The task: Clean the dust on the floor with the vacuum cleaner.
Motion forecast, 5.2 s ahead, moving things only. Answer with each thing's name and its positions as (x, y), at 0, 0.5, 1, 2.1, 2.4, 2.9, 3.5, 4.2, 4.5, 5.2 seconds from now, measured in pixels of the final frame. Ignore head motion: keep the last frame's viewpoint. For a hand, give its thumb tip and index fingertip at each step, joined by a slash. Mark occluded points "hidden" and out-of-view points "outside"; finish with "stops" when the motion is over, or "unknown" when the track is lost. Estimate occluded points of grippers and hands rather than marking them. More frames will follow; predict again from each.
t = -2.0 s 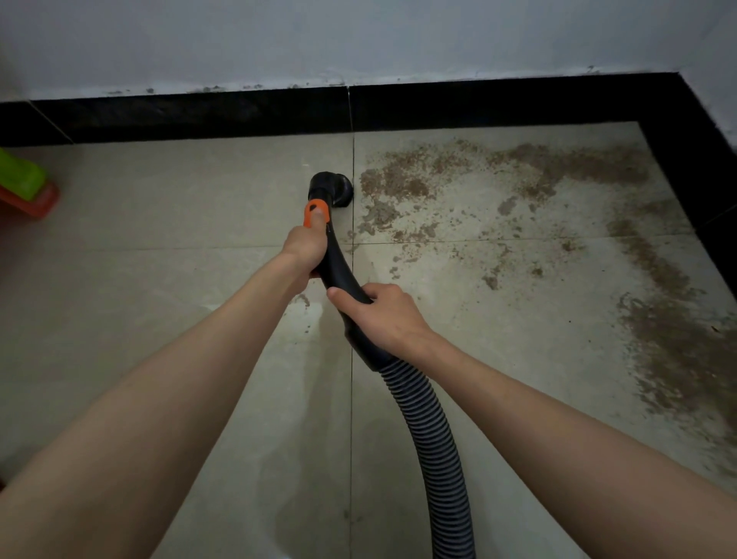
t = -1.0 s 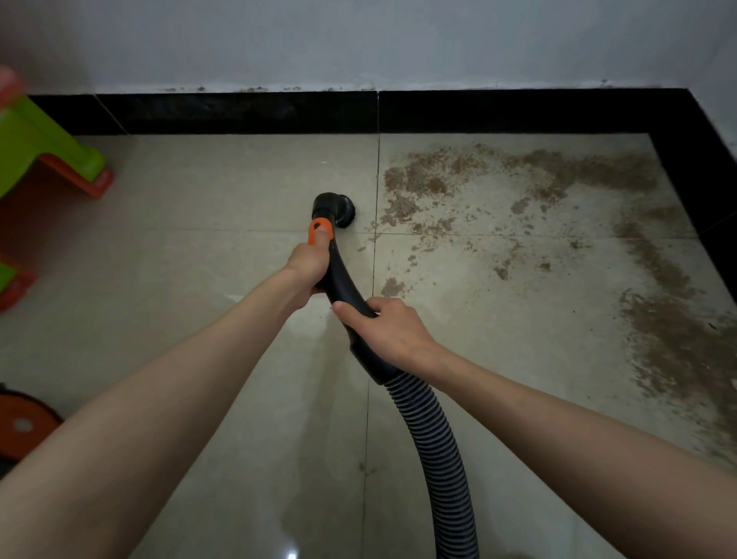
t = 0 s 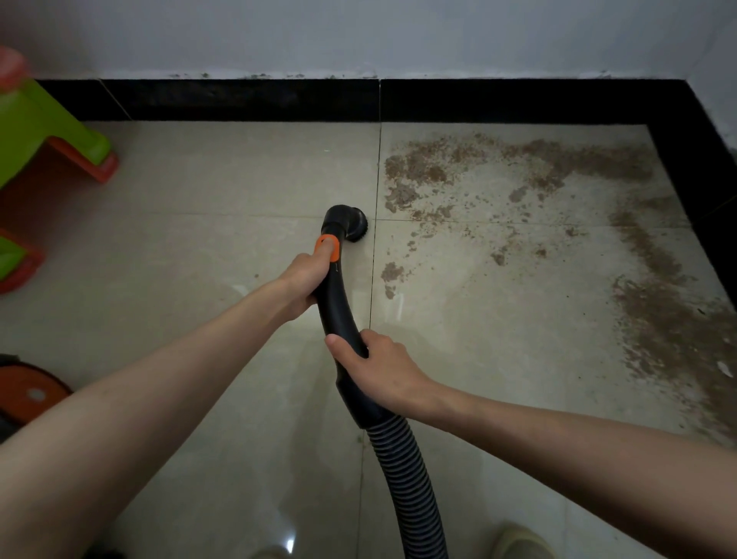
black and orange vacuum hose handle with brush nozzle: (334, 309) (300, 333) (310, 332) (237, 372) (247, 376) (303, 351) (339, 360) outside outside (347, 152)
left hand: (333, 239)/(337, 267) (293, 259)/(297, 282) (300, 266)/(314, 299) (208, 318)/(226, 345) (223, 323)/(241, 345) (289, 292)/(300, 320) (340, 287)/(340, 327) outside outside (360, 115)/(363, 140)
right hand: (325, 331)/(346, 355) (294, 360)/(309, 386) (296, 334)/(305, 373) (220, 373)/(244, 417) (233, 383)/(259, 421) (293, 352)/(309, 394) (331, 345)/(337, 408) outside outside (328, 147)/(323, 168)

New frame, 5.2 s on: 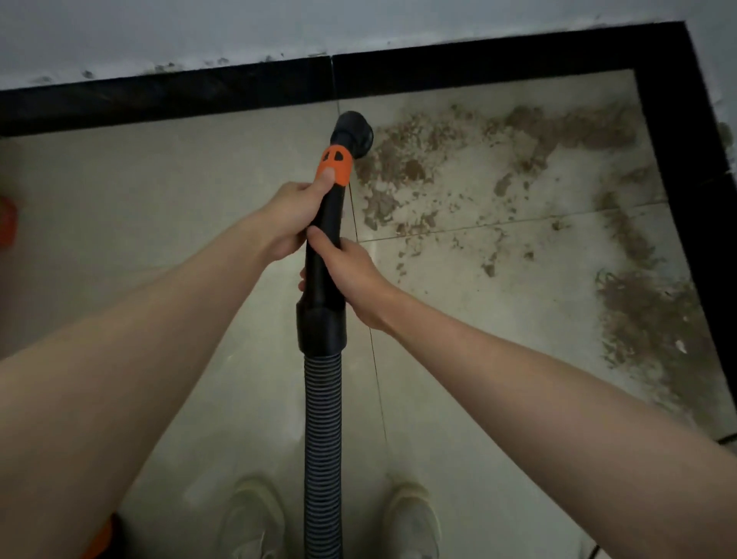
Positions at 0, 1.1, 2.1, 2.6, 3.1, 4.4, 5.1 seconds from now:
black and orange vacuum hose handle with brush nozzle: (328, 225) (308, 223) (410, 202) (472, 190) (488, 185) (361, 231) (419, 222)
left hand: (334, 171)/(342, 200) (303, 174)/(301, 191) (410, 159)/(407, 175) (479, 144)/(469, 161) (496, 135)/(480, 152) (354, 182)/(352, 197) (421, 188)/(413, 199)
right hand: (307, 229)/(305, 253) (311, 254)/(324, 262) (412, 231)/(419, 238) (469, 214)/(470, 225) (484, 203)/(483, 216) (361, 254)/(368, 269) (415, 245)/(418, 257)

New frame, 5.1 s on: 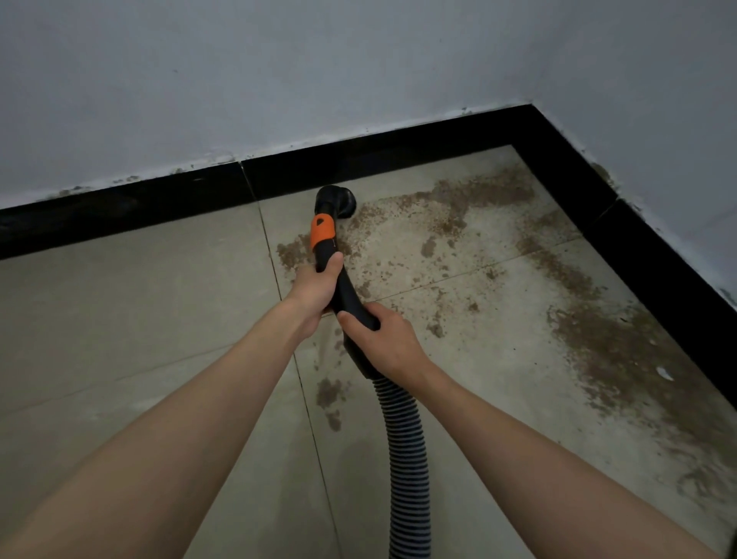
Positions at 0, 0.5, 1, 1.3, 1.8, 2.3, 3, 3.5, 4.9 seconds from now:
black and orange vacuum hose handle with brush nozzle: (342, 288) (401, 268) (449, 250) (433, 236) (410, 237) (251, 327) (280, 349) (289, 343) (461, 277)
left hand: (338, 254)/(337, 269) (400, 247)/(398, 260) (447, 226)/(442, 240) (433, 210)/(424, 225) (412, 209)/(412, 227) (239, 283)/(251, 304) (265, 309)/(277, 329) (275, 304)/(282, 321) (452, 240)/(446, 262)
right hand: (338, 310)/(347, 324) (399, 288)/(408, 304) (444, 265)/(449, 280) (429, 246)/(433, 263) (408, 255)/(411, 276) (245, 356)/(263, 374) (281, 380)/(301, 392) (291, 374)/(308, 384) (460, 298)/(463, 314)

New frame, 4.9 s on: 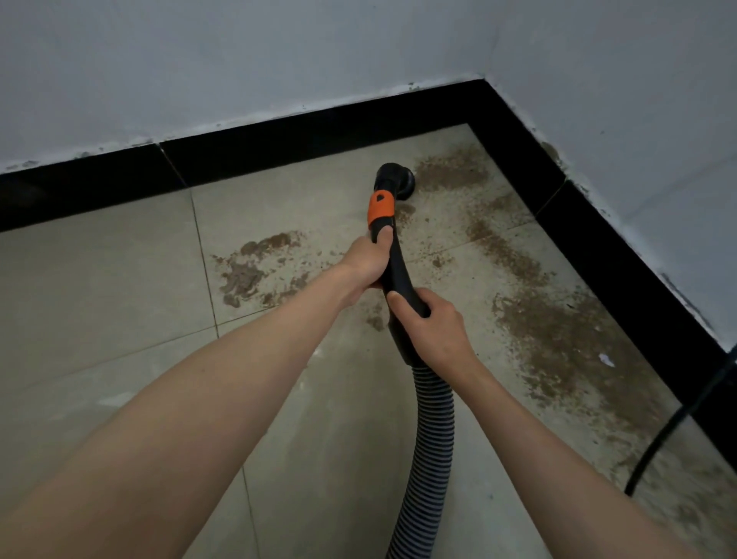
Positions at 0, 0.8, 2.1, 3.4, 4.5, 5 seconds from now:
black and orange vacuum hose handle with brush nozzle: (395, 267) (268, 282) (239, 374) (393, 297) (180, 435) (200, 448)
left hand: (386, 227)/(385, 252) (254, 244)/(263, 259) (219, 315)/(239, 335) (389, 261)/(386, 277) (153, 368)/(194, 382) (174, 378)/(211, 393)
right hand: (390, 291)/(395, 308) (266, 307)/(279, 324) (236, 422)/(266, 419) (388, 324)/(396, 342) (179, 499)/(217, 495) (203, 518)/(236, 521)

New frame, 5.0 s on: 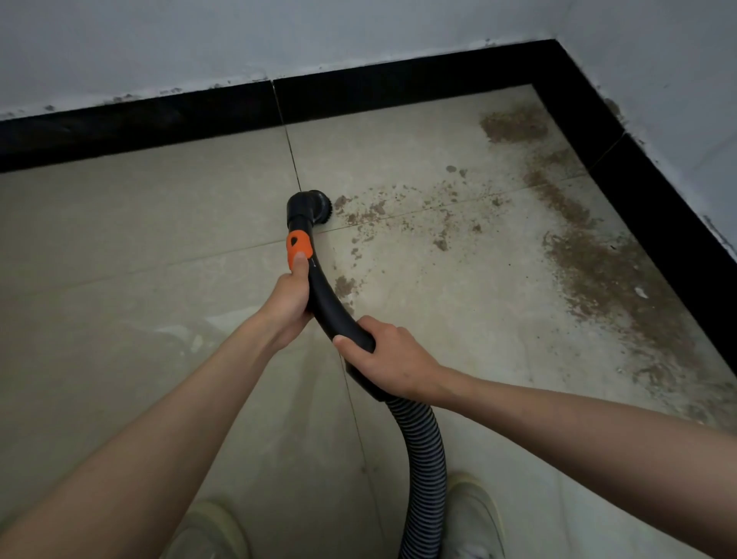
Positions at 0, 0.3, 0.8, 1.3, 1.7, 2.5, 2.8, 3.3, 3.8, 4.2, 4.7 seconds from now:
black and orange vacuum hose handle with brush nozzle: (322, 300) (341, 294) (346, 271) (318, 266) (327, 290) (381, 266) (397, 295) (418, 275) (449, 232) (438, 251) (443, 275)
left hand: (302, 252)/(321, 272) (320, 247)/(336, 267) (333, 216)/(345, 240) (306, 210)/(320, 243) (312, 237)/(327, 264) (365, 210)/(375, 238) (381, 240)/(391, 266) (406, 222)/(411, 247) (442, 177)/(445, 205) (435, 198)/(439, 226) (438, 222)/(443, 247)
right hand: (334, 335)/(352, 345) (349, 328)/(367, 341) (349, 294)/(366, 314) (312, 293)/(328, 311) (327, 321)/(346, 336) (385, 287)/(395, 305) (403, 326)/(411, 339) (425, 301)/(431, 317) (449, 246)/(453, 267) (441, 273)/(444, 292) (449, 299)/(451, 315)

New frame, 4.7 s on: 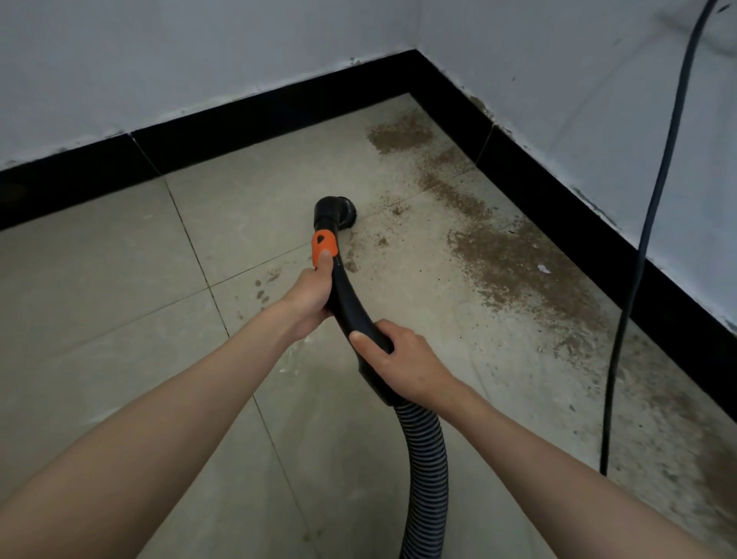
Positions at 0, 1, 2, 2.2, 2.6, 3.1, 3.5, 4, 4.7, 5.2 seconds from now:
black and orange vacuum hose handle with brush nozzle: (344, 302) (322, 289) (310, 365) (347, 346) (376, 300) (390, 293) (428, 297) (432, 318) (411, 353) (366, 366)
left hand: (328, 248)/(343, 271) (307, 241)/(322, 262) (290, 293)/(304, 319) (326, 283)/(341, 307) (366, 273)/(369, 286) (388, 268)/(384, 280) (399, 277)/(397, 285) (429, 277)/(433, 293) (403, 302)/(407, 318) (348, 310)/(354, 321)
right hand: (349, 329)/(360, 343) (329, 314)/(342, 330) (324, 411)/(348, 427) (353, 388)/(375, 406) (377, 328)/(393, 348) (387, 315)/(399, 340) (428, 316)/(411, 353) (435, 340)/(415, 391) (418, 372)/(405, 435) (370, 381)/(373, 439)

